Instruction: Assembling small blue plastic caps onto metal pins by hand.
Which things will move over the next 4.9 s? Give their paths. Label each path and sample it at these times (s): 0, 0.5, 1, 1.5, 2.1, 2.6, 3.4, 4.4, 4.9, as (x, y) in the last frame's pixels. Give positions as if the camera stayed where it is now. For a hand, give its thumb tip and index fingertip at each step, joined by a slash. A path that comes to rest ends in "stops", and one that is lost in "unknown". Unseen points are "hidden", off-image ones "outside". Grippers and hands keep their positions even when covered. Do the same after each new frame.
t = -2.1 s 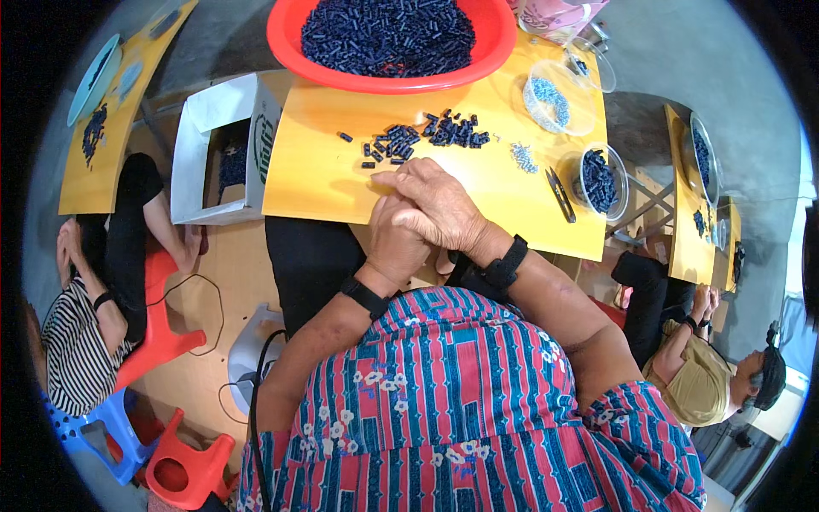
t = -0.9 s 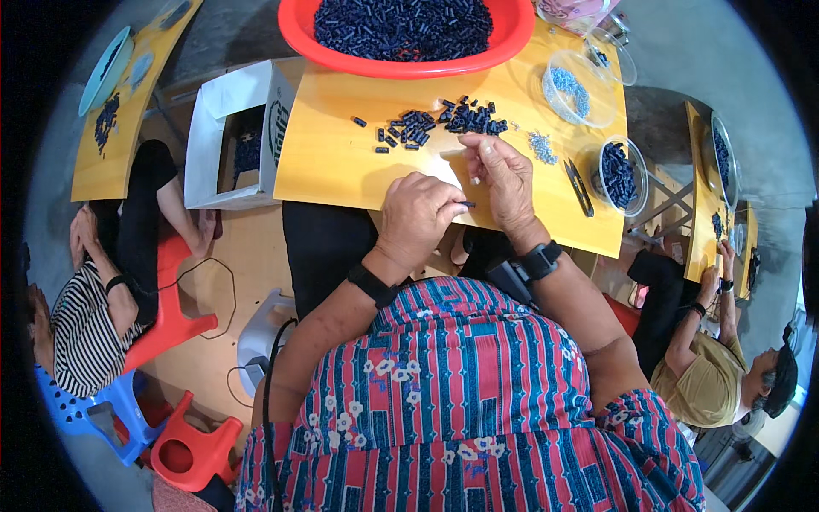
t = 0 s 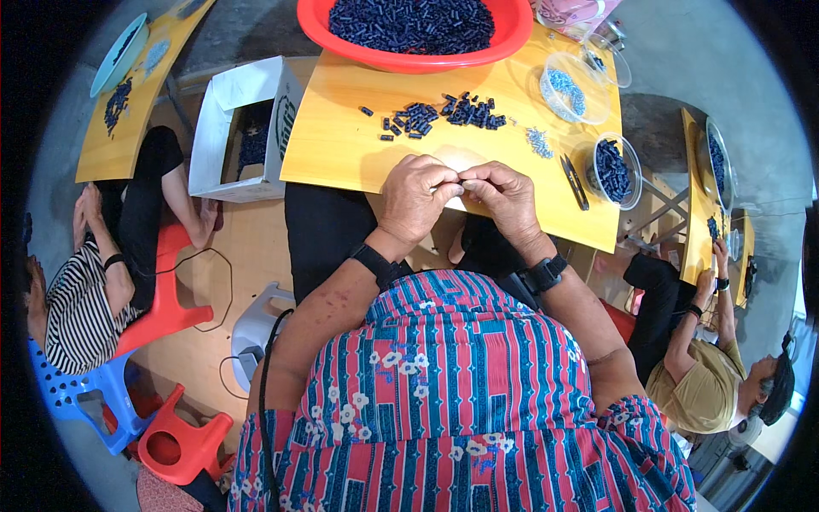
left hand: (456, 188)/(452, 182) (458, 195)/(453, 190) (454, 194)/(447, 174) (463, 218)/(450, 185) (453, 192)/(449, 187) (460, 186)/(459, 188) (435, 193)/(438, 188) (439, 199)/(444, 194) (436, 201)/(442, 193)
right hand: (469, 182)/(463, 177) (469, 160)/(464, 160) (400, 212)/(390, 162) (402, 228)/(392, 171) (466, 151)/(452, 135) (467, 198)/(463, 174) (619, 170)/(626, 150) (494, 143)/(487, 120) (501, 157)/(498, 137)

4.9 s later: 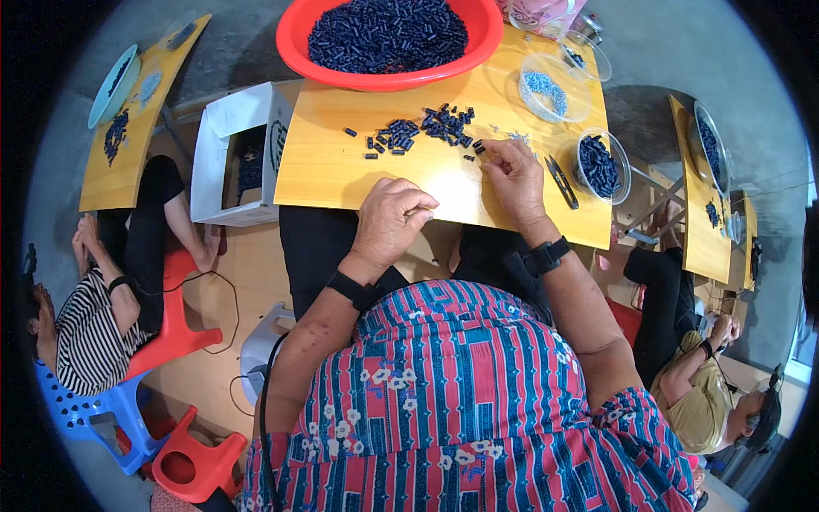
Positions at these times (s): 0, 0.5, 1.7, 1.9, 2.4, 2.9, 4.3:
small dark blue plastic sleeve: (480, 150) (479, 148) (464, 184) (455, 188) (443, 197) stops
left hand: (425, 214)/(430, 207) (425, 215)/(431, 207) (433, 209)/(433, 199) stops
right hand: (487, 165)/(482, 146) (493, 158)/(488, 148) (469, 189)/(464, 186) (460, 194)/(455, 192) (450, 201)/(443, 198) (448, 203)/(439, 191) (513, 178)/(515, 170)

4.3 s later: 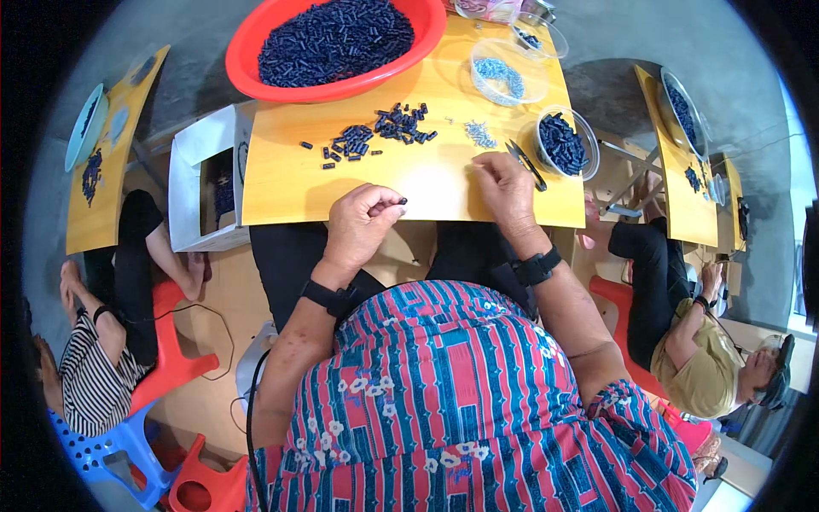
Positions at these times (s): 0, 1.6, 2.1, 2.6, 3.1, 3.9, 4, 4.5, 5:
right hand: (476, 168)/(477, 160) (502, 161)/(504, 155) (499, 160)/(501, 155) (499, 163)/(499, 159) (491, 176)/(488, 172) (422, 196)/(416, 176) (420, 197)/(414, 176) (419, 196)/(410, 180) (412, 200)/(405, 190)

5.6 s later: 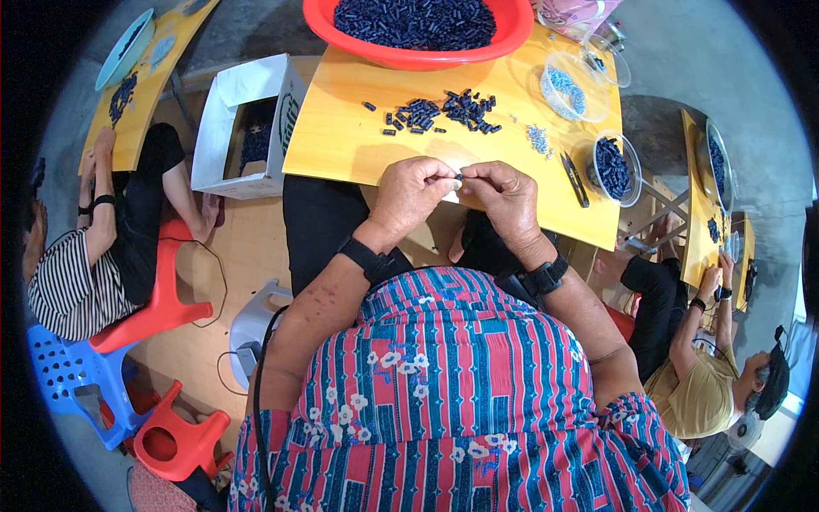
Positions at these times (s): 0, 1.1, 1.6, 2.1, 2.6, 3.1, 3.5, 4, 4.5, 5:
small dark blue plastic cap: (440, 131) (441, 133) (474, 156) (465, 169) (461, 170) stops
right hand: (469, 180)/(464, 174) (449, 137)/(444, 129) (472, 165)/(465, 156) (472, 172)/(464, 165) stops

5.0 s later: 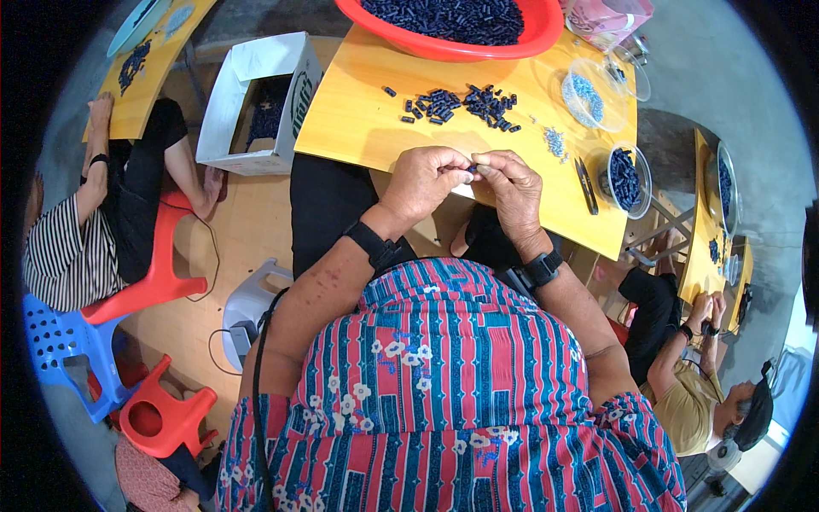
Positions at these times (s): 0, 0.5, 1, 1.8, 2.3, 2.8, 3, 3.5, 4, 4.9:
small dark blue plastic sleeve: (471, 169) (465, 169) (474, 168) hidden hidden hidden (477, 185) (473, 175) (478, 172) hidden
left hand: (465, 175)/(467, 171) (463, 176)/(460, 175) (468, 175)/(465, 170) (468, 189)/(462, 174) (471, 206)/(463, 174) (468, 195)/(462, 167) (471, 189)/(468, 182) (471, 182)/(460, 177) (464, 182)/(464, 173) (460, 192)/(468, 185)
right hand: (480, 169)/(475, 161) (471, 174)/(466, 162) (483, 173)/(474, 161) (425, 158)/(422, 132) (410, 189)/(411, 144) (423, 166)/(420, 135) (493, 141)/(482, 125) (482, 182)/(471, 170) (486, 176)/(484, 166) (575, 149)/(574, 136)

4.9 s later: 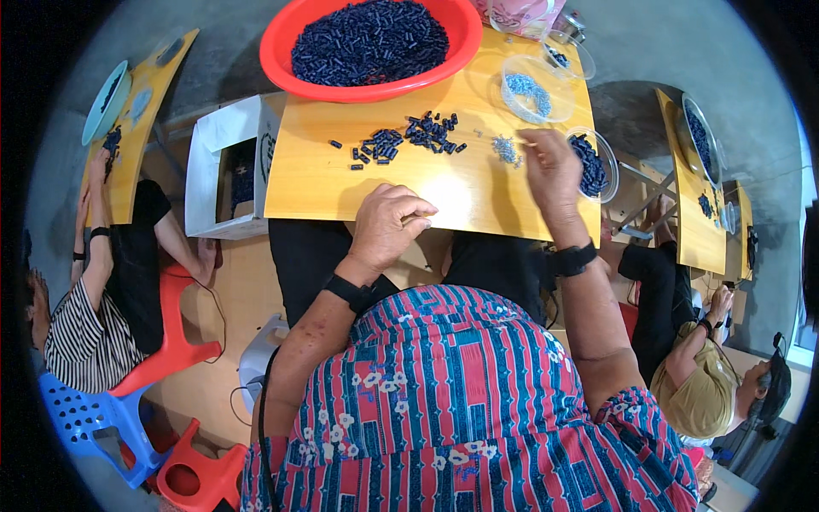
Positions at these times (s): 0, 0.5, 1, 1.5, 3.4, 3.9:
small dark blue plastic sleeve: (461, 148) (465, 156) (450, 183) (430, 194) (429, 208) (432, 221)
left hand: (424, 221)/(429, 213) (426, 221)/(432, 213) (426, 210)/(427, 200) (425, 200)/(423, 194) (425, 218)/(423, 211) (426, 229)/(423, 222)
right hand: (527, 150)/(522, 136) (475, 162)/(469, 154) (455, 189)/(452, 184) (440, 196)/(435, 192) (526, 175)/(521, 175) (520, 176)/(518, 174)

